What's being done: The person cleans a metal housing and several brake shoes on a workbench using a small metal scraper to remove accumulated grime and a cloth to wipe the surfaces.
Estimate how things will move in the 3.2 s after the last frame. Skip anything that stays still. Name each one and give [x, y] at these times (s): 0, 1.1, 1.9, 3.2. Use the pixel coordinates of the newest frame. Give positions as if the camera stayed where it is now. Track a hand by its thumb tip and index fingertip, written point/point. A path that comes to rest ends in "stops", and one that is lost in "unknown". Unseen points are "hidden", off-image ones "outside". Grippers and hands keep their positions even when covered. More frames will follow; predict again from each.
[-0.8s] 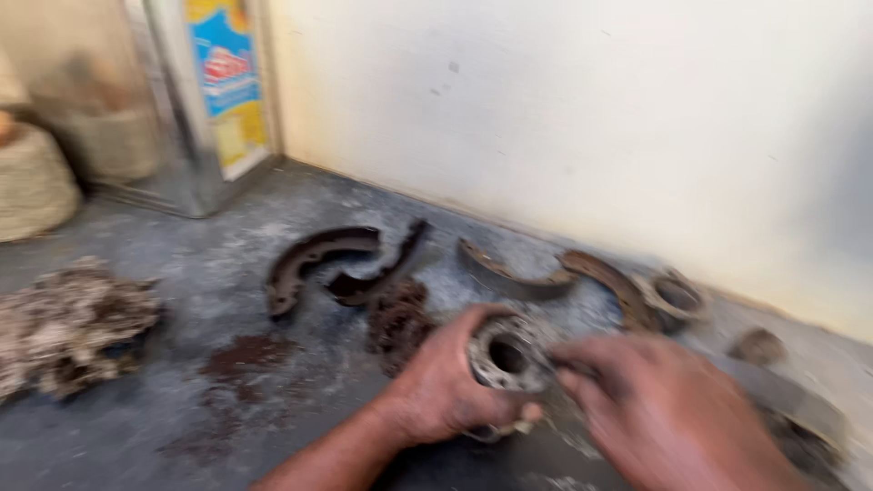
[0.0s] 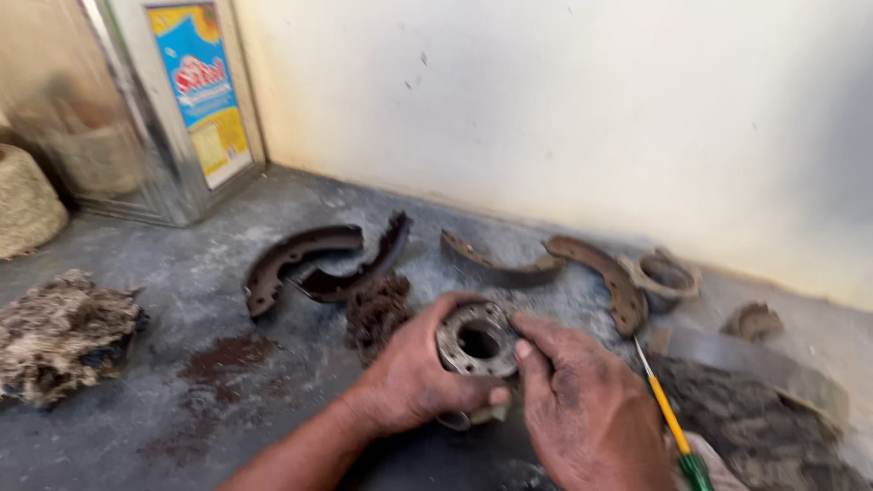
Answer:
cylindrical metal housing: [476, 355] [488, 417] [486, 365] [484, 360]
small metal scraper: [518, 338] [549, 422] [557, 371] [547, 347]
left hand: [502, 400]/[484, 306] [499, 458]/[485, 336] [490, 409]/[499, 318] [491, 404]/[485, 309]
right hand: [519, 347]/[525, 319] [559, 445]/[562, 384] [547, 381]/[547, 350] [547, 365]/[550, 332]

